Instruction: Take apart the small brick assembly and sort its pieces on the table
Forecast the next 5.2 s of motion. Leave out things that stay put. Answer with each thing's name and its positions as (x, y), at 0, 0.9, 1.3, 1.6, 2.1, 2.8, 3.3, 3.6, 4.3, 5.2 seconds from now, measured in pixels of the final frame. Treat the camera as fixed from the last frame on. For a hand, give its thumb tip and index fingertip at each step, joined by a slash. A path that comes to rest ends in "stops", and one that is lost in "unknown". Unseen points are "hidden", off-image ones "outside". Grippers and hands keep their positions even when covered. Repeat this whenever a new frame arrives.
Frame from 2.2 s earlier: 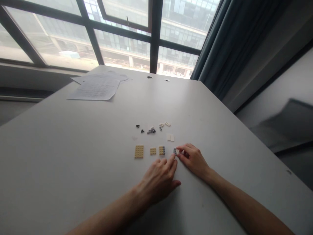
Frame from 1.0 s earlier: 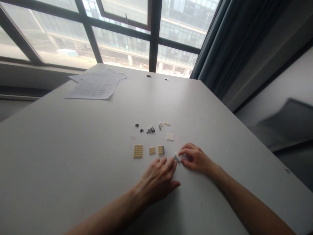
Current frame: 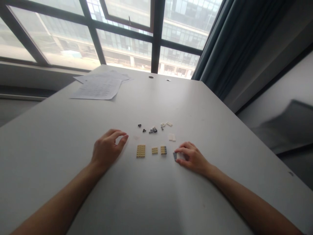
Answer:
gray wedge plate: (175, 156) (172, 150) stops
white wedge plate: (178, 155) (175, 150) stops
flat white square tiles: (172, 137) (172, 137) (172, 137) (172, 137) (172, 137) (172, 136) (178, 137) (185, 156) (175, 161) (174, 161)
left hand: (126, 136)/(125, 135) (128, 137)/(127, 137) (128, 137)/(128, 138) (128, 138)/(127, 137) (129, 138)/(129, 138) stops
right hand: (177, 160)/(174, 153) (175, 152)/(174, 146) (175, 153)/(174, 146) (173, 138)/(171, 133) (165, 128)/(163, 125) (173, 139)/(171, 135) (179, 140)/(178, 137) (185, 159)/(182, 154) (178, 166)/(174, 157) (177, 171)/(170, 167)

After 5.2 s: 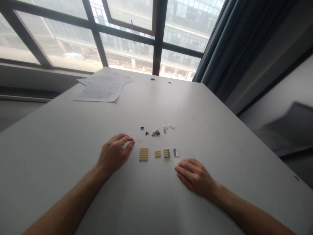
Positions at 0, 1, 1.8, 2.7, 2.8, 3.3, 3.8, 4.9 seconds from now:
narrow white plate: (172, 127) (172, 127) (171, 126) (181, 152) stops
left hand: (133, 142)/(133, 142) (133, 142)/(133, 142) (134, 142)/(133, 142) (134, 143)/(133, 143) (134, 143)/(133, 143) (134, 143)/(133, 143) (139, 138)/(142, 133) (143, 129)/(144, 130)
right hand: (180, 175)/(174, 170) (181, 173)/(176, 167) (173, 128)/(169, 128) (185, 154)/(182, 156) (184, 155)/(182, 156) (183, 155)/(180, 155) (185, 151)/(183, 151) (158, 134)/(155, 131)

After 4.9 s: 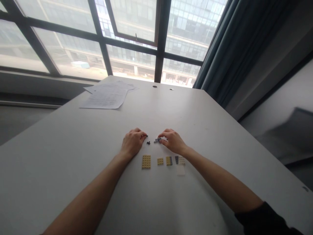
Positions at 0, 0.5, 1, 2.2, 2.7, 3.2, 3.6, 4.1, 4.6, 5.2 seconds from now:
small black brick piece: (147, 136) (144, 142) (158, 151) (160, 155) stops
small black brick piece: (149, 142) (149, 144) (168, 148) (163, 155) stops
small gray brick piece: (167, 138) (167, 138) (167, 138) hidden hidden hidden hidden hidden (167, 137) (166, 144)
left hand: (146, 135)/(147, 136) (143, 143)/(142, 145) (155, 150)/(153, 151) (156, 154)/(157, 156) (157, 154)/(157, 157) (156, 154)/(156, 157) (156, 154)/(156, 157) (158, 151)/(156, 154) (153, 143)/(154, 143) (157, 145)/(157, 142)
right hand: (160, 140)/(158, 138) (152, 145)/(149, 146) (170, 148)/(166, 148) (165, 153)/(164, 155) (164, 153)/(164, 154) (164, 153)/(164, 155) (164, 153)/(164, 155) (165, 148)/(166, 151) (168, 139)/(166, 136) (166, 147)/(166, 145)

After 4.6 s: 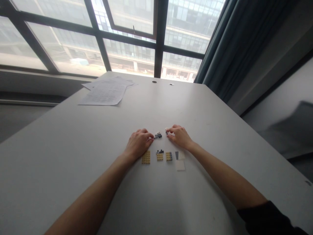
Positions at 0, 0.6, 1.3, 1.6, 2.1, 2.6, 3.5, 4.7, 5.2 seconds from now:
small gray brick piece: (167, 133) (165, 140) (160, 141) (158, 143) (159, 144) (160, 147) stops
small gray brick piece: (156, 138) (156, 139) (156, 141) (157, 143) (158, 144) stops
narrow gray plate: (158, 135) (158, 135) (158, 135) hidden hidden hidden (158, 135) (153, 142) (152, 141)
dark gray block: (160, 136) (160, 136) (160, 136) (160, 136) (160, 136) (160, 136) (160, 136) (163, 140) (165, 141)
left hand: (153, 139)/(154, 139) (157, 141)/(157, 138) (152, 138)/(153, 139) (154, 141)/(155, 142) (156, 142)/(158, 143) (157, 143)/(159, 146) (154, 140)/(158, 134) (149, 139)/(154, 139) (154, 144)/(153, 141)
right hand: (168, 135)/(166, 132) (166, 143)/(165, 141) (162, 142)/(160, 141) (159, 143)/(157, 142) (161, 144)/(159, 142) (163, 144)/(160, 145) (165, 140)/(160, 135) (166, 141)/(164, 141) (168, 141)/(166, 141)

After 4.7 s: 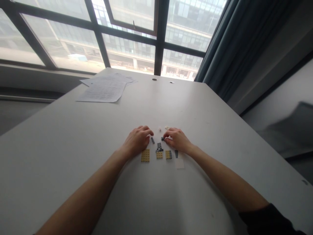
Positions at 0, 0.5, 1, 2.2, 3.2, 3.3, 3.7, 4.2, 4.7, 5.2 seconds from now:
narrow gray plate: (153, 140) (152, 139) (151, 139) (151, 140) (150, 139) (150, 139) (151, 138) (162, 141) (165, 146) (175, 152)
dark gray block: (163, 138) (165, 139) (165, 138) (177, 143) (158, 140) stops
left hand: (148, 137)/(154, 137) (153, 142)/(152, 139) (151, 142)/(153, 139) (150, 138)/(149, 140) (148, 138)/(148, 139) (148, 138)/(148, 139) (149, 137)/(150, 139) (162, 139)/(159, 138) (168, 142)/(161, 140) (150, 127)/(146, 130)
right hand: (166, 139)/(164, 139) (167, 139)/(166, 139) (167, 140)/(165, 138) (180, 145)/(177, 143) (161, 140)/(158, 139) (161, 140)/(158, 140) (164, 138)/(160, 136) (164, 144)/(164, 143) (166, 149)/(164, 142) (176, 157)/(174, 150)

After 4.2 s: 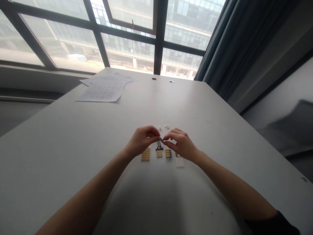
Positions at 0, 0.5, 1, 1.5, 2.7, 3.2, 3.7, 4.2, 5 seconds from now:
narrow gray plate: (161, 140) (165, 144) (175, 151) stops
small cream-white plate: (167, 127) (167, 127) (167, 127) (167, 127) (167, 127) (167, 127) (173, 135) (180, 144) (180, 144)
left hand: (162, 138)/(159, 137) (168, 141)/(161, 139) (149, 126)/(146, 129) (149, 126)/(147, 129) (148, 125)/(146, 128) (143, 125)/(142, 127) (144, 126)/(142, 129) (145, 127)/(143, 129) (161, 129)/(162, 127)
right hand: (164, 142)/(164, 142) (165, 148)/(164, 141) (176, 156)/(174, 149) (175, 157)/(173, 148) (179, 152)/(174, 147) (172, 131)/(169, 125) (179, 135)/(172, 135) (186, 143)/(181, 145) (186, 142)/(182, 142)

